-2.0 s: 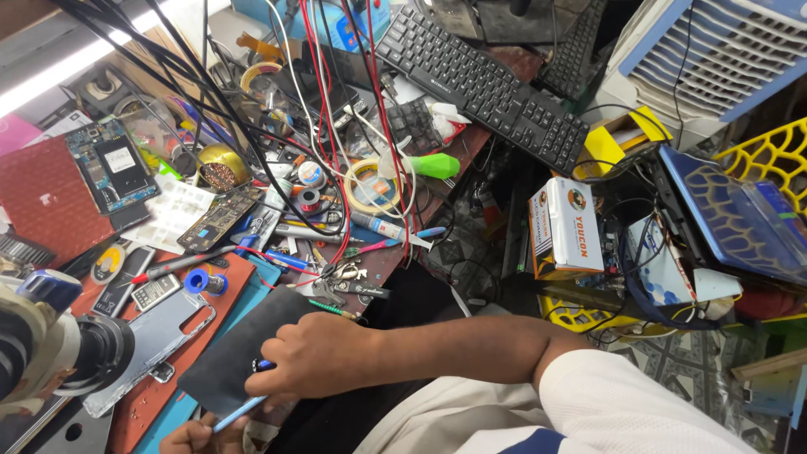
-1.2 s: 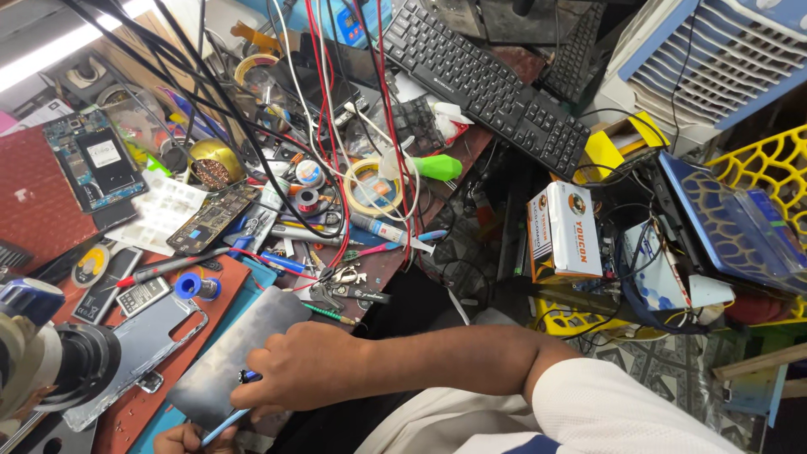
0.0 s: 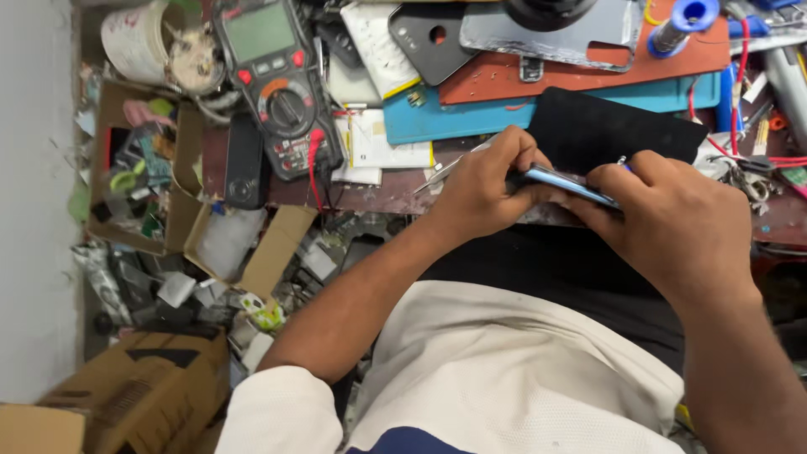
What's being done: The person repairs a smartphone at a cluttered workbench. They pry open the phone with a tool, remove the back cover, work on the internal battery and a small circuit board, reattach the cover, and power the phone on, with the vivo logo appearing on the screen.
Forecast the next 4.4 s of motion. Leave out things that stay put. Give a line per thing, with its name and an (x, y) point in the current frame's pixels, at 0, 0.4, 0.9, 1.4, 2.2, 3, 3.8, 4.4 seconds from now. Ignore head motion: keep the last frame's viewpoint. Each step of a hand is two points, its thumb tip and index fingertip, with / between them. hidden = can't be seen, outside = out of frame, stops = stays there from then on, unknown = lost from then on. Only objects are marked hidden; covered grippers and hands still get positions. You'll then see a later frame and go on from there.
vivo smartphone body: (570, 185) (573, 203) (552, 214) (650, 224) (729, 196) (732, 166) (716, 197) (714, 237)
light blue phone back frame: (570, 187) (573, 204) (552, 214) (650, 224) (729, 196) (732, 166) (716, 197) (714, 237)
thin black plastic pry sheet: (614, 131) (614, 131) (614, 131) (614, 131) (614, 131) outside (768, 130) (708, 123)
left hand: (553, 194)/(521, 164) (516, 190)/(513, 171) (532, 215)/(509, 184) (629, 226)/(643, 200) (722, 198)/(726, 177) (734, 173)/(731, 146) (721, 205)/(712, 178) (723, 254)/(707, 220)
right hand: (568, 202)/(605, 193) (563, 223)/(601, 194) (568, 235)/(592, 214) (646, 243)/(669, 224) outside outside (759, 194)/(801, 148) (734, 237)/(759, 209)

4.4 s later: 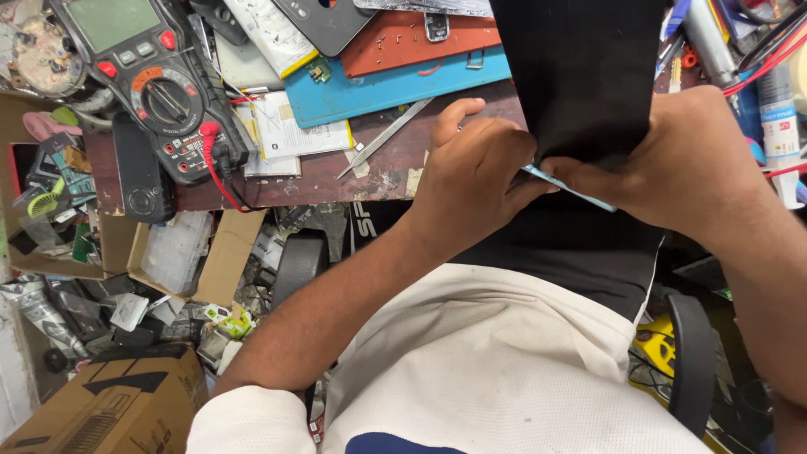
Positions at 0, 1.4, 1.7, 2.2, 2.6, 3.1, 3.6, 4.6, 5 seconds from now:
vivo smartphone body: (540, 174) (543, 213) (551, 219) (556, 233) (556, 241) (556, 241) (558, 247) (582, 306) (602, 252)
light blue phone back frame: (540, 174) (543, 213) (551, 219) (556, 233) (556, 241) (556, 241) (558, 247) (582, 306) (602, 252)
thin black plastic pry sheet: (583, 69) (647, 90) (670, 95) (726, 127) (712, 145) (756, 212) (784, 295) (747, 64) (747, 64)
left hand: (552, 189)/(528, 158) (557, 217)/(531, 192) (562, 229)/(533, 196) (568, 250)/(537, 219) (564, 252)/(535, 230) (566, 256)/(535, 229) (560, 231)/(536, 226) (590, 309)/(516, 267) (585, 328)/(550, 237)
right hand: (557, 171)/(571, 142) (579, 219)/(589, 186) (594, 223)/(605, 190) (629, 251)/(633, 219) (638, 268)/(645, 233) (652, 270)/(656, 254) (636, 264)/(652, 265) (731, 224)/outside (658, 271)/(632, 242)

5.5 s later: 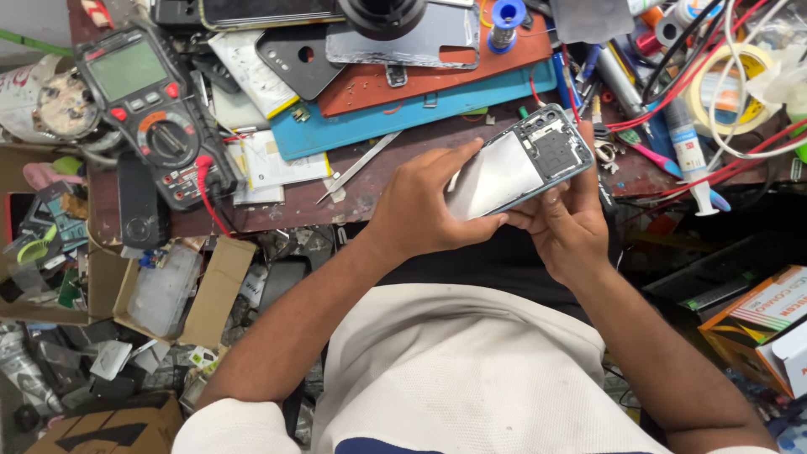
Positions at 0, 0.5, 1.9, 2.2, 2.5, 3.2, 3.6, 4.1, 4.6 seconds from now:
vivo smartphone body: (517, 164) (528, 163) (541, 319) (524, 324) (533, 319) (556, 321) (570, 317) (573, 315) (553, 313)
light blue phone back frame: (517, 164) (528, 163) (535, 322) (516, 327) (525, 322) (549, 323) (565, 318) (571, 316) (551, 314)
left hand: (495, 224)/(475, 139) (513, 215)/(493, 150) (542, 300)/(548, 235) (513, 296)/(524, 242) (514, 296)/(528, 237) (546, 292)/(565, 237) (579, 291)/(596, 227) (585, 274)/(604, 225) (584, 255)/(590, 219)
right hand: (554, 190)/(578, 135) (560, 181)/(594, 116) (544, 301)/(508, 246) (519, 304)/(488, 277) (526, 298)/(493, 281) (550, 302)/(526, 284) (587, 308)/(565, 289) (612, 293)/(573, 279) (597, 268)/(559, 219)

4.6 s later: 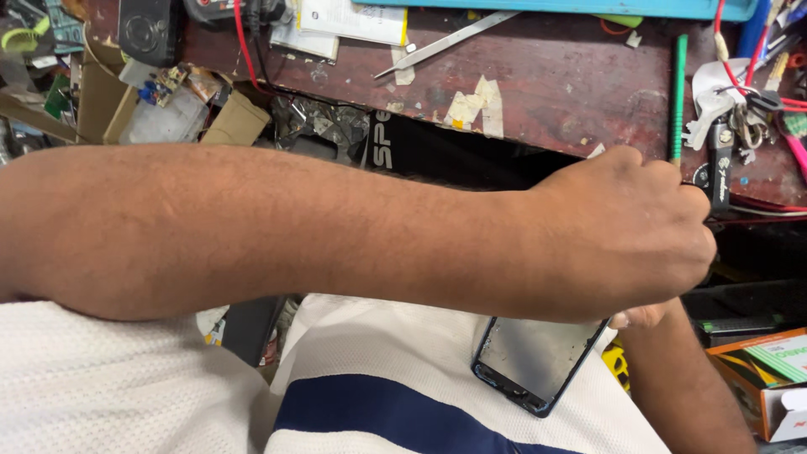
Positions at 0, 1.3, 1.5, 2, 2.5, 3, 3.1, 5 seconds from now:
vivo smartphone body: (545, 347) (543, 346) (542, 354) (544, 351) (572, 320) (512, 277) (511, 273) (541, 135)
light blue phone back frame: (542, 347) (537, 345) (536, 353) (535, 351) (556, 317) (469, 262) (458, 256) outside
small green circuit board: hidden hidden hidden hidden hidden (490, 352) (485, 348) (460, 156)
left hand: (613, 297)/(642, 258) (617, 285)/(623, 272) (621, 293)/(618, 278) (570, 300)/(601, 271) (538, 260)/(605, 226) (486, 244)/(491, 160) (477, 233)/(488, 153) outside
right hand: (621, 317)/(599, 239) (545, 318)/(528, 287) (549, 320)/(532, 294) (560, 328)/(535, 300) (576, 287)/(541, 230) (562, 251)/(528, 185) (558, 248)/(529, 184) (580, 172)/(629, 105)

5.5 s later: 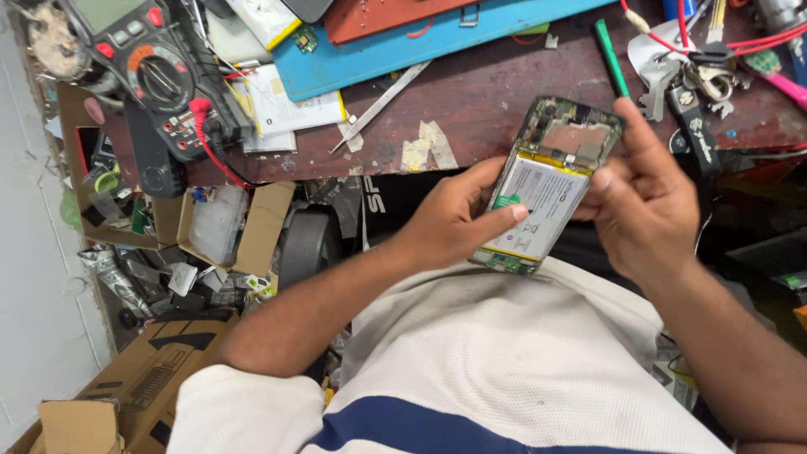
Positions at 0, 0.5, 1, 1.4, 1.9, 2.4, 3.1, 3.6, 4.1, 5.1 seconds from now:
vivo smartphone body: (546, 185) (537, 177) (548, 176) (543, 178) (543, 180) (542, 183) (528, 151) (534, 146) (579, 171) (521, 140)
small green circuit board: (507, 261) (510, 270) (522, 265) (529, 269) (532, 269) (527, 271) (521, 235) (525, 229) (527, 227) (532, 222)
left hand: (520, 211)/(530, 164) (485, 204)/(513, 161) (501, 207)/(523, 163) (501, 202)/(525, 164) (504, 201)/(531, 166) (501, 204)/(526, 166) (498, 180)/(511, 127) (504, 179)/(514, 122) (549, 241)/(553, 171) (501, 168)/(512, 119)
right hand: (602, 177)/(619, 109) (590, 181)/(601, 118) (584, 190)/(607, 120) (583, 188)/(595, 120) (585, 185)/(593, 117) (574, 186)/(594, 119) (552, 211)/(561, 196) (553, 205)/(563, 191) (609, 158)/(610, 141) (579, 192)/(579, 173)

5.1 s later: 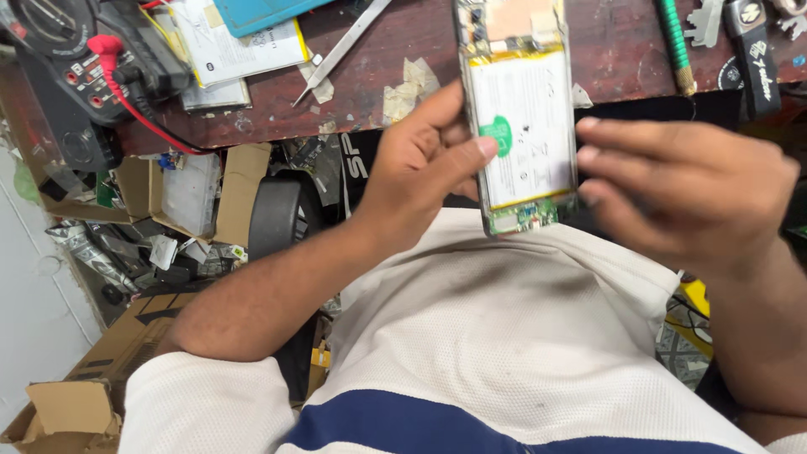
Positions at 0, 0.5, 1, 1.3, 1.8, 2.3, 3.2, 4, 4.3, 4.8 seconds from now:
vivo smartphone body: (520, 108) (523, 113) (519, 104) (519, 99) (520, 101) (517, 101) (537, 136) (518, 128) (541, 126) (577, 129)
small green circuit board: (532, 214) (520, 225) (523, 214) (524, 208) (521, 209) (516, 203) (565, 187) (545, 179) (549, 189) (557, 193)
left hand: (494, 147)/(508, 79) (492, 152)/(502, 79) (487, 138)/(493, 61) (486, 136)/(487, 51) (489, 139)/(494, 58) (491, 136)/(500, 65) (499, 161)/(514, 93) (518, 172)/(484, 96) (529, 201)/(494, 105) (546, 211)/(519, 134)
right hand: (593, 177)/(595, 153) (555, 202)/(562, 183) (574, 177)/(582, 162) (574, 186)/(577, 164) (529, 219)/(536, 197) (531, 213)/(542, 203) (583, 172)/(575, 160) (578, 188)/(586, 163) (576, 200)/(591, 179) (577, 204)/(595, 183)

